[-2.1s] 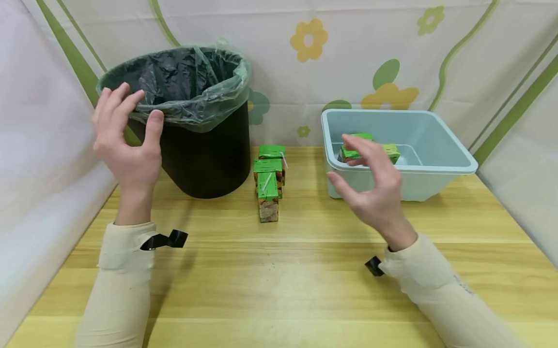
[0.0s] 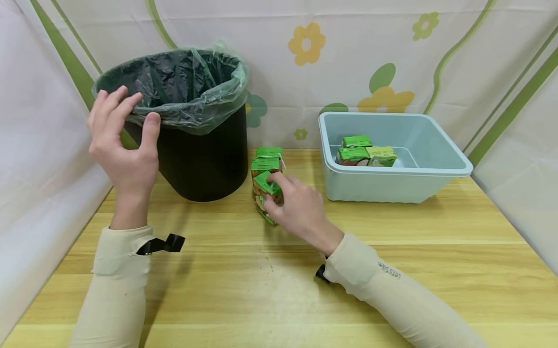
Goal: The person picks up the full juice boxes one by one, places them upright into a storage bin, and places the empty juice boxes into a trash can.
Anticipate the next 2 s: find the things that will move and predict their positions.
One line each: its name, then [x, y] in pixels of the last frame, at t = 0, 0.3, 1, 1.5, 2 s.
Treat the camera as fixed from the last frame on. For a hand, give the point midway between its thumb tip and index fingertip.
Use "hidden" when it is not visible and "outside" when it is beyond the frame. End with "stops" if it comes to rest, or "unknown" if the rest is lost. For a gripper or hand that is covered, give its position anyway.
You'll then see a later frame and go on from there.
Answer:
green and brown juice box: [266, 198] [269, 201] [273, 154] [267, 102] [263, 61]
right hand: [266, 190] [269, 188] [283, 138] [283, 90] [275, 54]

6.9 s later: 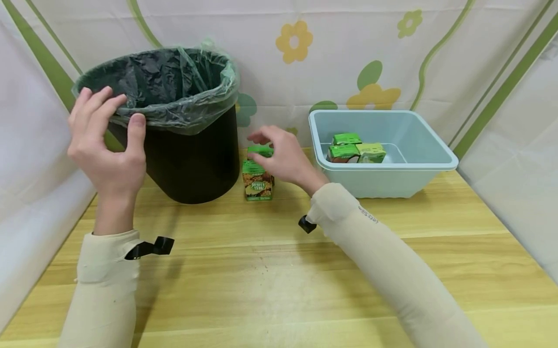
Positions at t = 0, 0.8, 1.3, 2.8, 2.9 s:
green and yellow pineapple juice box: [257, 182] [257, 182] [255, 181] [247, 93] [245, 84]
right hand: [247, 146] [251, 172] [248, 169] [276, 67] [274, 58]

